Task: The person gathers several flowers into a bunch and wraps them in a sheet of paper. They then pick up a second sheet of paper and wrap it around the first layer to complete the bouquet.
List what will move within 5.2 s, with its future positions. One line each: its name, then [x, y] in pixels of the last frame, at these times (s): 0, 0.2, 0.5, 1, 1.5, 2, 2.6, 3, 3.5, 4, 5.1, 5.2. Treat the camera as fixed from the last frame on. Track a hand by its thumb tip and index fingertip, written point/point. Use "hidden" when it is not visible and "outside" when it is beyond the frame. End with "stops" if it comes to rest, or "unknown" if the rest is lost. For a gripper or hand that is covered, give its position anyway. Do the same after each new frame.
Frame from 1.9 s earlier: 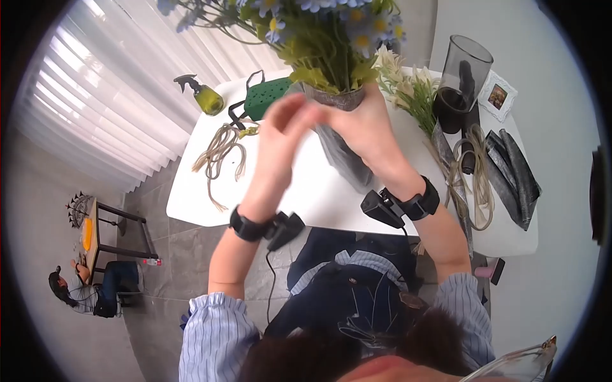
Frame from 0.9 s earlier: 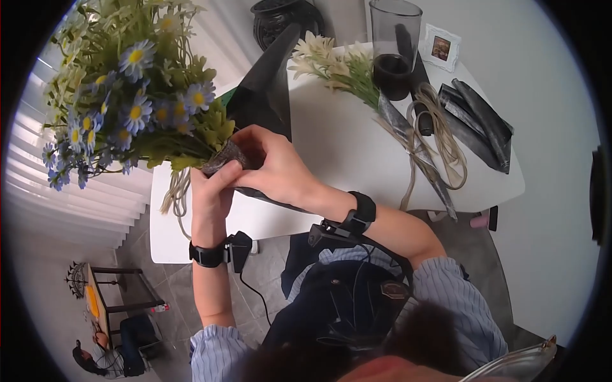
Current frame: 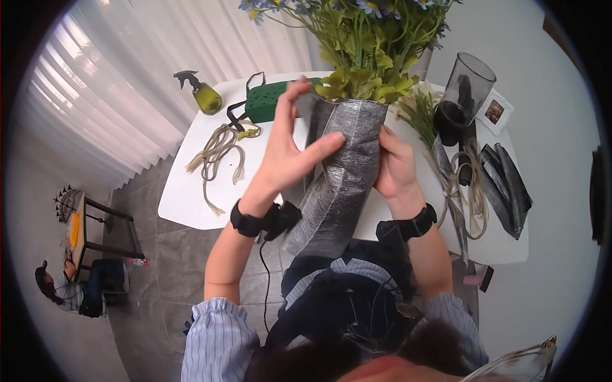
bunch of blue and white daisies: [363, 43] [362, 46] [357, 49] [352, 53] [380, 71] [362, 64] [278, 44] [253, 46] [281, 53] [317, 61] [271, 48] [256, 42]
black and silver wrapping paper sheet: [337, 177] [335, 186] [322, 180] [318, 175] [333, 180] [346, 168] [351, 153] [353, 161] [357, 162] [337, 186] [321, 183] [346, 180]
left hand: [341, 141]/[306, 85] [332, 135]/[322, 115] [308, 113]/[300, 114] [314, 138]/[305, 101] [323, 106]/[329, 77] [370, 180]/[358, 131] [322, 144]/[319, 126] [293, 145]/[293, 120] [297, 151]/[300, 123] [314, 166]/[321, 132] [291, 137]/[297, 107] [288, 133]/[296, 105]
right hand: [383, 123]/[352, 114] [385, 125]/[357, 120] [382, 125]/[352, 124] [412, 151]/[335, 136] [393, 159]/[325, 149] [389, 143]/[332, 135] [371, 145]/[376, 128] [405, 133]/[406, 112] [447, 138]/[444, 89] [345, 152]/[352, 118] [386, 157]/[335, 156] [429, 147]/[371, 133]

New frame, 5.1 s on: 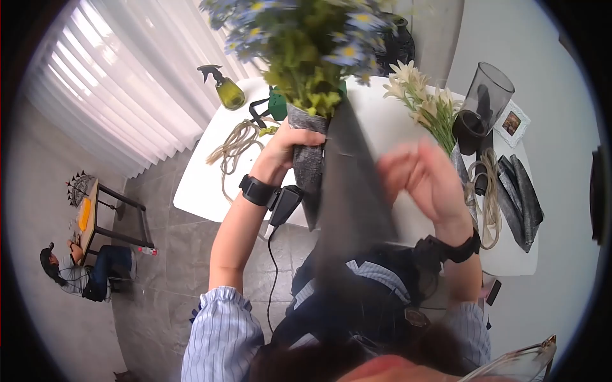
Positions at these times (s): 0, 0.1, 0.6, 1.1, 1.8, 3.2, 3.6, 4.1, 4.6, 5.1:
bunch of blue and white daisies: [301, 46] [288, 39] [302, 32] [338, 40] [359, 75] [414, 81] [376, 65] [331, 58] [318, 51] [312, 49]
black and silver wrapping paper sheet: [344, 181] [371, 179] [373, 152] [372, 171] [355, 198] [355, 176] [365, 198] [367, 173] [339, 176] [338, 205]
left hand: [318, 134]/[325, 106] [316, 130]/[324, 103] [330, 107]/[322, 89] [333, 133]/[334, 114] [337, 157]/[340, 141] [381, 148]/[335, 100] [345, 146]/[329, 103] [334, 141]/[335, 123] [334, 123]/[337, 111] [330, 123]/[328, 103]
right hand: [413, 156]/[364, 153] [453, 150]/[398, 134] [413, 197]/[418, 203] [488, 141]/[488, 123] [381, 167]/[385, 155] [389, 153]/[358, 138] [447, 123]/[401, 119] [389, 130]/[382, 109] [357, 147]/[360, 142] [323, 147]/[342, 138]

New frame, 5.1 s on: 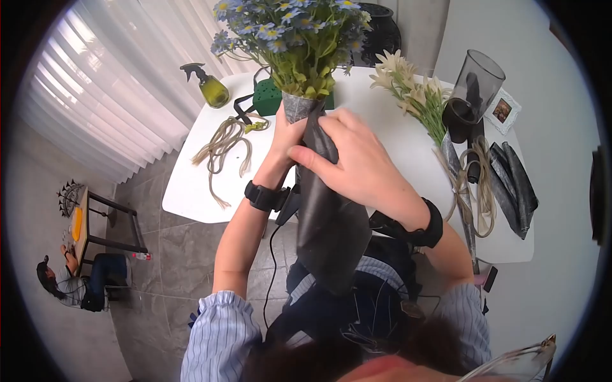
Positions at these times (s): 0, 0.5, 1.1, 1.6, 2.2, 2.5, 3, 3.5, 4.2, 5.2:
bunch of blue and white daisies: [295, 40] [337, 45] [370, 45] [324, 48] [338, 52] [390, 49] [350, 46] [338, 44] [351, 65] [342, 76]
black and silver wrapping paper sheet: [327, 201] [314, 176] [336, 153] [327, 167] [325, 180] [356, 169] [363, 185] [363, 173] [375, 190] [376, 207]
left hand: [316, 115]/[313, 95] [340, 116]/[321, 83] [348, 136]/[315, 88] [339, 129]/[316, 94] [326, 96]/[343, 88] [343, 165]/[329, 80] [350, 77]/[369, 78] [358, 76]/[354, 71] [369, 99]/[380, 93] [368, 159]/[375, 142]
right hand: [308, 140]/[328, 130] [313, 134]/[326, 96] [334, 133]/[328, 115] [332, 164]/[327, 110] [302, 160]/[333, 100] [330, 127]/[332, 99] [357, 146]/[336, 132] [342, 135]/[337, 118] [390, 145]/[345, 153] [367, 161]/[352, 178]

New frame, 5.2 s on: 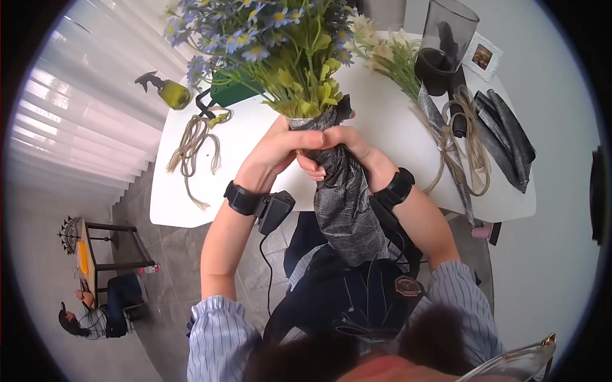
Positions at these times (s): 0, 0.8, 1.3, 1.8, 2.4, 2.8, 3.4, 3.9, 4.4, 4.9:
bunch of blue and white daisies: [273, 50] [199, 63] [181, 77] [153, 93] [149, 126] [217, 56] [155, 77] [112, 104] [110, 112] [110, 99]
black and silver wrapping paper sheet: [342, 186] [298, 154] [295, 138] [291, 139] [300, 155] [305, 152] [286, 143] [269, 155] [257, 156] [261, 149]
left hand: [321, 135]/[332, 113] [252, 92]/[276, 85] [267, 107]/[282, 86] [262, 125]/[267, 88] [264, 109]/[296, 85] [250, 129]/[252, 112] [313, 156]/[290, 142] [260, 152]/[241, 138] [227, 145]/[229, 130] [248, 129]/[230, 119]
right hand: [320, 138]/[309, 159] [341, 190]/[345, 172] [288, 171]/[313, 126] [288, 172]/[304, 141] [300, 180]/[308, 153] [309, 168]/[322, 145] [299, 179]/[305, 155] [288, 196]/[291, 166] [306, 197]/[305, 183] [336, 165]/[339, 148]

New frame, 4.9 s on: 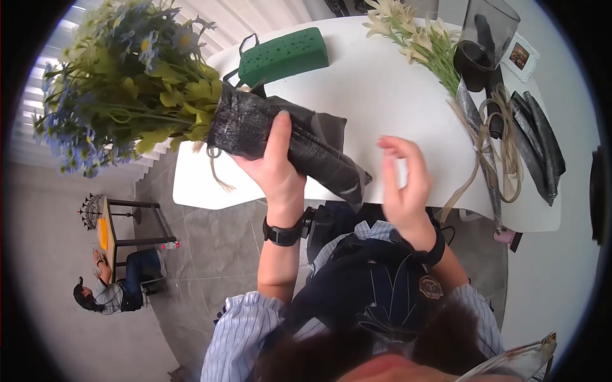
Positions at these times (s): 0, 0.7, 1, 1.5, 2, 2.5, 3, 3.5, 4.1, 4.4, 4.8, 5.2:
bunch of blue and white daisies: [124, 86] [158, 102] [175, 91] [210, 70] [220, 63] [233, 62] [250, 64] [252, 65] [259, 70] [252, 80] [300, 47] [294, 46]
black and silver wrapping paper sheet: [295, 138] [291, 143] [310, 163] [315, 177] [333, 151] [333, 157] [341, 166] [344, 163] [350, 169] [341, 171] [361, 166] [358, 168]
left hand: [280, 116]/[260, 105] [304, 148]/[271, 109] [297, 136]/[291, 104] [280, 128]/[294, 113] [323, 104]/[315, 97] [307, 100]/[286, 89] [291, 133]/[287, 122] [288, 127]/[283, 120] [284, 122]/[262, 140] [331, 136]/[315, 114] [322, 141]/[321, 109] [294, 101]/[297, 93]
right hand: [373, 161]/[378, 142] [332, 181]/[332, 153] [329, 189]/[327, 164] [342, 175]/[344, 174] [330, 188]/[334, 108] [337, 186]/[332, 179] [354, 197]/[348, 187] [353, 194]/[351, 187] [350, 198]/[351, 189] [348, 197]/[351, 189] [352, 202]/[351, 193] [367, 213]/[357, 205]

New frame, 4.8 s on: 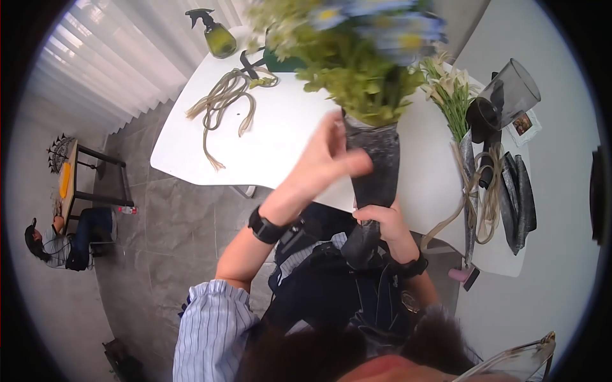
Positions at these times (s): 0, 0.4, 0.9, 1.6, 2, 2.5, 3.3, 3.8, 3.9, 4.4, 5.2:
bunch of blue and white daisies: [359, 53] [359, 49] [402, 42] [395, 43] [339, 38] [275, 48] [247, 47] [237, 34] [248, 28] [183, 25] [185, 33]
black and silver wrapping paper sheet: [375, 180] [376, 181] [390, 167] [388, 168] [373, 173] [358, 175] [371, 179] [372, 200] [368, 191] [341, 150] [346, 163]
left hand: [371, 147]/[366, 117] [354, 101]/[349, 94] [354, 110]/[352, 82] [361, 126]/[339, 103] [392, 108]/[389, 105] [379, 151]/[366, 116] [375, 175]/[365, 111] [383, 173]/[373, 101] [381, 139]/[368, 92] [324, 93]/[320, 75] [348, 140]/[339, 85]
right hand: [358, 211]/[358, 202] [374, 224]/[365, 215] [396, 222]/[388, 211] [389, 219]/[381, 210] [364, 214]/[358, 204] [350, 197]/[351, 177] [346, 190]/[370, 138] [349, 175]/[358, 128] [349, 166]/[350, 129] [347, 184]/[359, 149] [339, 177]/[354, 139]

